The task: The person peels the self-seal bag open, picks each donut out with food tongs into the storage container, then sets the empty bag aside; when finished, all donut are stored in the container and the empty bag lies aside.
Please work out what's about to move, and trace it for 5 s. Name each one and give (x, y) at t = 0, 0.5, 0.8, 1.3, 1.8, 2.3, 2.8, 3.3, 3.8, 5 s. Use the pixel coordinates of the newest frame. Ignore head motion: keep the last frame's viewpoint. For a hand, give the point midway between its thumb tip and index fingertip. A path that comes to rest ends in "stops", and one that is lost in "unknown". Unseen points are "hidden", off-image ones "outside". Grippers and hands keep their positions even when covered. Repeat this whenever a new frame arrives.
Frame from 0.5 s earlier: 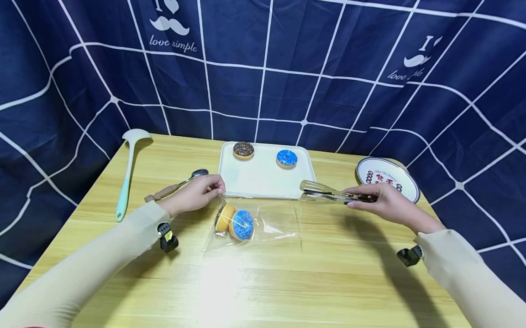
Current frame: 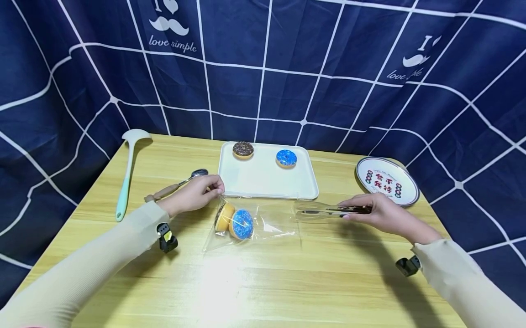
metal food tongs: (337, 210) (305, 212) (288, 214) (281, 217) (277, 219) (276, 219) (275, 218) (273, 219) (272, 219) (319, 218)
clear self-seal bag: (255, 222) (255, 222) (255, 222) (254, 223) (249, 226) stops
light blue sprinkled donut: (242, 224) (242, 224) (242, 224) (240, 227) (235, 230) (233, 231) (231, 232) (230, 232) (229, 233) (266, 225)
right hand: (350, 214) (319, 215) (304, 216) (296, 218) (295, 221) (292, 220) (291, 221) (288, 223) (290, 227) (332, 226)

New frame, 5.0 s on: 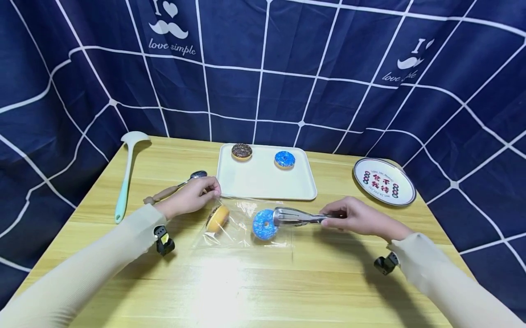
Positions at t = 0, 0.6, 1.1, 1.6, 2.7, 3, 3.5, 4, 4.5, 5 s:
metal food tongs: (317, 218) (359, 210) (343, 185) (294, 180) (287, 186) (298, 182) (339, 201) (325, 226) (289, 221) (276, 219)
light blue sprinkled donut: (265, 225) (303, 206) (293, 176) (250, 173) (238, 180) stops
right hand: (331, 225) (373, 218) (355, 192) (306, 186) (295, 191) (306, 188) (348, 209) (336, 233) (301, 228) (285, 225)

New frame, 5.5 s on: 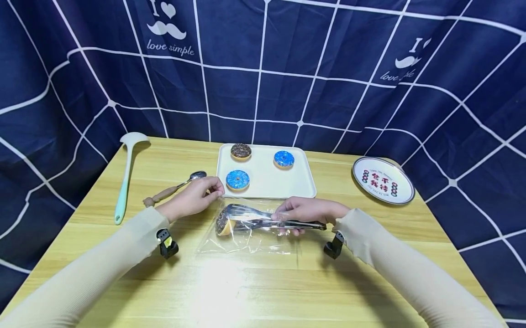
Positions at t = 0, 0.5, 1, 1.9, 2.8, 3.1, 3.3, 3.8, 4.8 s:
metal food tongs: (274, 220) (278, 223) (292, 221) (356, 210) (322, 197) (325, 196) (328, 196) (344, 191) (358, 197)
chocolate sprinkled donut: (226, 223) (233, 225) (246, 219) (310, 194) (285, 181) stops
left hand: (227, 195) (227, 195) (226, 194) (222, 194) (228, 196) (245, 204) (254, 218) (252, 229) (252, 232)
right hand: (284, 226) (289, 230) (302, 228) (365, 216) (328, 199) (331, 199) (335, 199) (351, 194) (366, 201)

